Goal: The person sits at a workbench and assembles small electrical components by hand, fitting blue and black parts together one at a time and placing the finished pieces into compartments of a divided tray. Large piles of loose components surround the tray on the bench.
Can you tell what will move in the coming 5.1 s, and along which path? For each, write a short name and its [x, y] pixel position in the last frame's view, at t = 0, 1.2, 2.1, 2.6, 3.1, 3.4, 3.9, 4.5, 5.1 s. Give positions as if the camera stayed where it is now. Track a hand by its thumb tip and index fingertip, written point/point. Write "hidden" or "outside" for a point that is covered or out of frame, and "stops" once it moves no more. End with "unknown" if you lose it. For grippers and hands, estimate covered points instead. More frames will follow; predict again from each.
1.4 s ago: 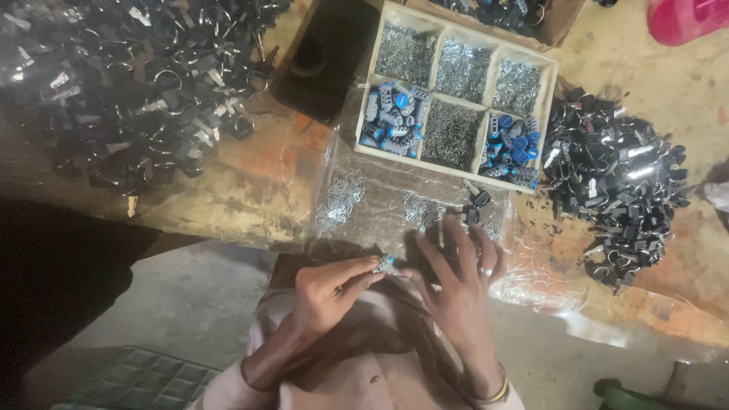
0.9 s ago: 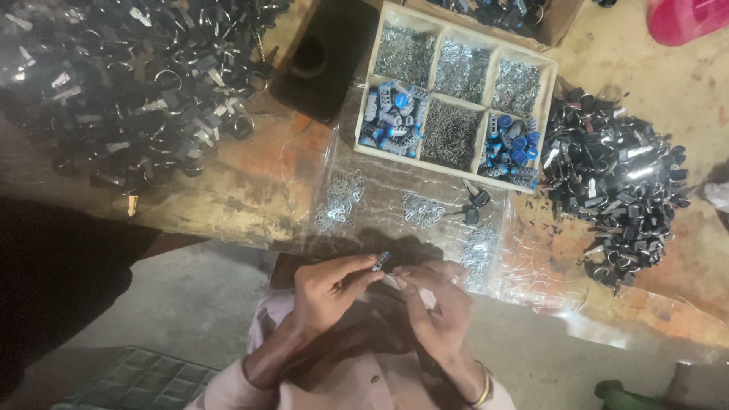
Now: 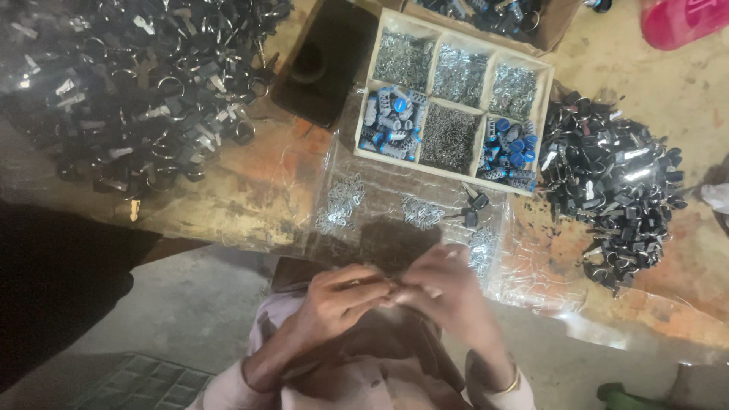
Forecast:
pair of black-headed keys on a ring: [473, 208] [434, 268] hidden hidden hidden hidden hidden hidden hidden
blue-capped metal lock cylinder: hidden hidden hidden hidden hidden hidden [471, 109] [433, 117] [438, 123]
left hand: [387, 300]/[388, 285] [388, 269]/[391, 254] [406, 307]/[405, 282] [421, 260]/[427, 245] [490, 172]/[479, 166] [491, 174]/[490, 160] [474, 127]/[470, 117] [431, 129]/[438, 112] [429, 136]/[438, 113]
right hand: [397, 297]/[400, 284] [427, 275]/[432, 260] [621, 240]/[639, 234] [573, 251]/[584, 233] [565, 244]/[572, 228] [582, 253]/[588, 238] [470, 217]/[480, 204] [462, 153]/[469, 142] [454, 144]/[459, 131]

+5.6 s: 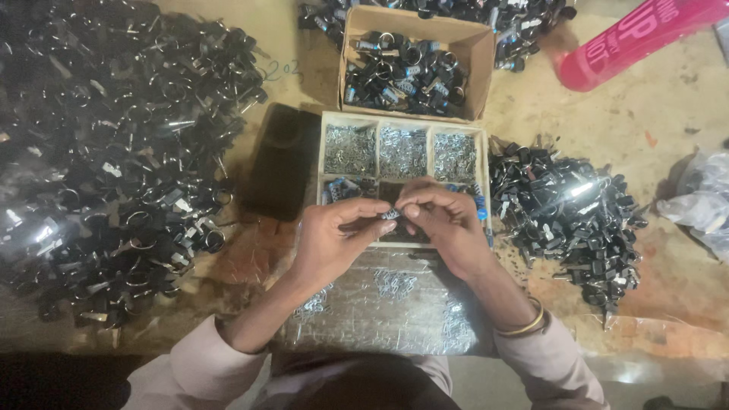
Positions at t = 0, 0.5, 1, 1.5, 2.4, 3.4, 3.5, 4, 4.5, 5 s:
right hand: [410, 212]/[402, 209] [407, 213]/[398, 207] [404, 217]/[394, 209] [421, 204]/[426, 199] [407, 217]/[400, 208] [408, 215]/[403, 216] [407, 214]/[401, 214] [411, 221]/[408, 213] [402, 224]/[392, 218] [399, 222]/[390, 219]

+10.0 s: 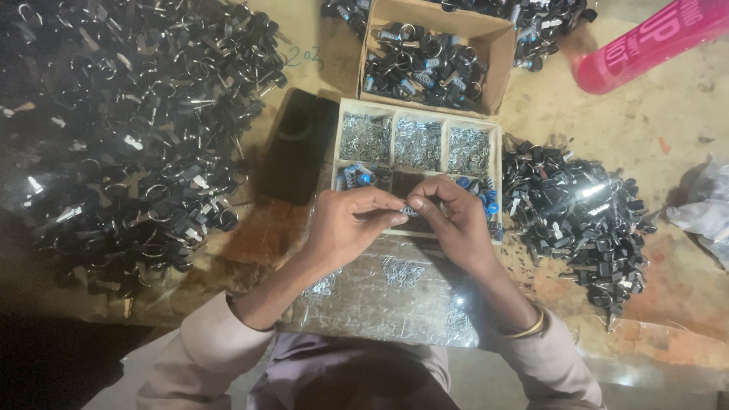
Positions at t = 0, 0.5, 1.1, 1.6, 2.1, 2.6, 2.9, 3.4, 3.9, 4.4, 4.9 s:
right hand: [413, 204]/[412, 201] [430, 192]/[435, 187] [420, 204]/[415, 201] [418, 211]/[412, 202] [419, 213]/[412, 201] [427, 202]/[422, 193] [427, 202]/[427, 195] [426, 204]/[423, 196] [422, 208]/[414, 198] [422, 210]/[414, 198] [432, 214]/[411, 191]

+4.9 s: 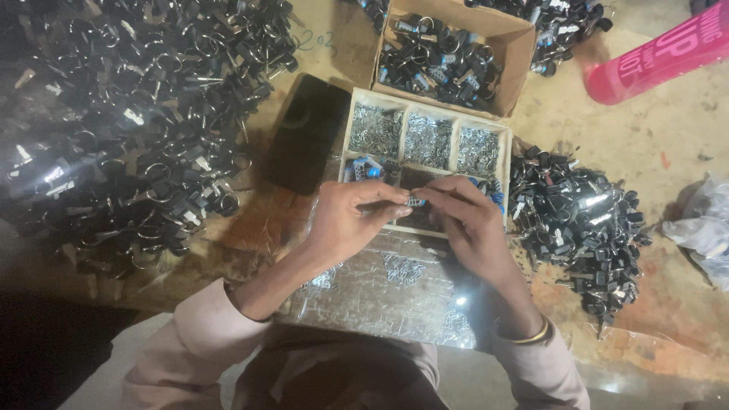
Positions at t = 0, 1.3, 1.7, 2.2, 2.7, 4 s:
blue-capped metal lock cylinder: [415, 202] [312, 296] [336, 324] [358, 326] [363, 322] [371, 324]
left hand: [404, 210]/[406, 197] [305, 309]/[298, 289] [329, 338]/[325, 320] [351, 338]/[348, 320] [356, 337]/[355, 317] [362, 339]/[361, 320]
right hand: [440, 212]/[420, 188] [342, 337]/[347, 292] [370, 348]/[380, 302] [394, 347]/[390, 333] [386, 329]/[380, 315] [398, 333]/[398, 322]

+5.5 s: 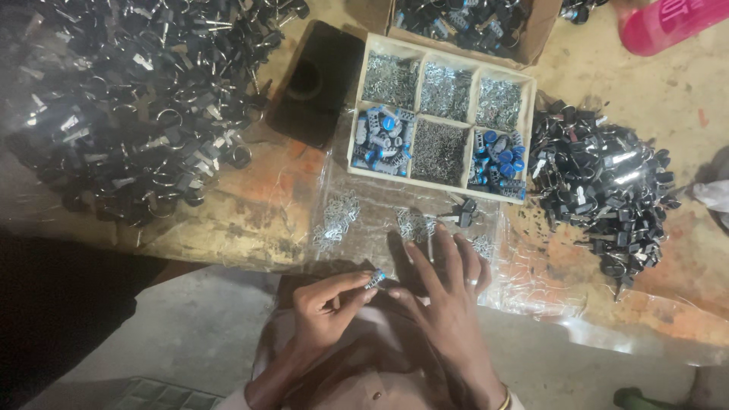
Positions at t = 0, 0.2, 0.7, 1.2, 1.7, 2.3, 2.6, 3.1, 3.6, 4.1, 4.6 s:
blue-capped metal lock cylinder: [375, 279] [375, 279] [375, 279] [374, 278] [385, 280] [389, 281] [398, 295] [377, 279] [379, 277] [382, 277] [321, 271]
left hand: [367, 292]/[365, 277] [367, 292]/[365, 276] [367, 291]/[364, 275] [367, 292]/[364, 278] [377, 295]/[376, 278] [373, 298]/[378, 281] [384, 307]/[386, 291] [371, 294]/[368, 278] [373, 291]/[369, 274] [373, 292]/[373, 274] [319, 287]/[310, 273]
right hand: [393, 291]/[412, 246] [392, 284]/[409, 241] [399, 281]/[405, 248] [405, 284]/[419, 254] [422, 301]/[425, 290] [396, 300]/[405, 278] [430, 303]/[429, 285] [429, 309]/[439, 280] [434, 295]/[432, 285] [391, 289]/[403, 278] [348, 287]/[349, 249]

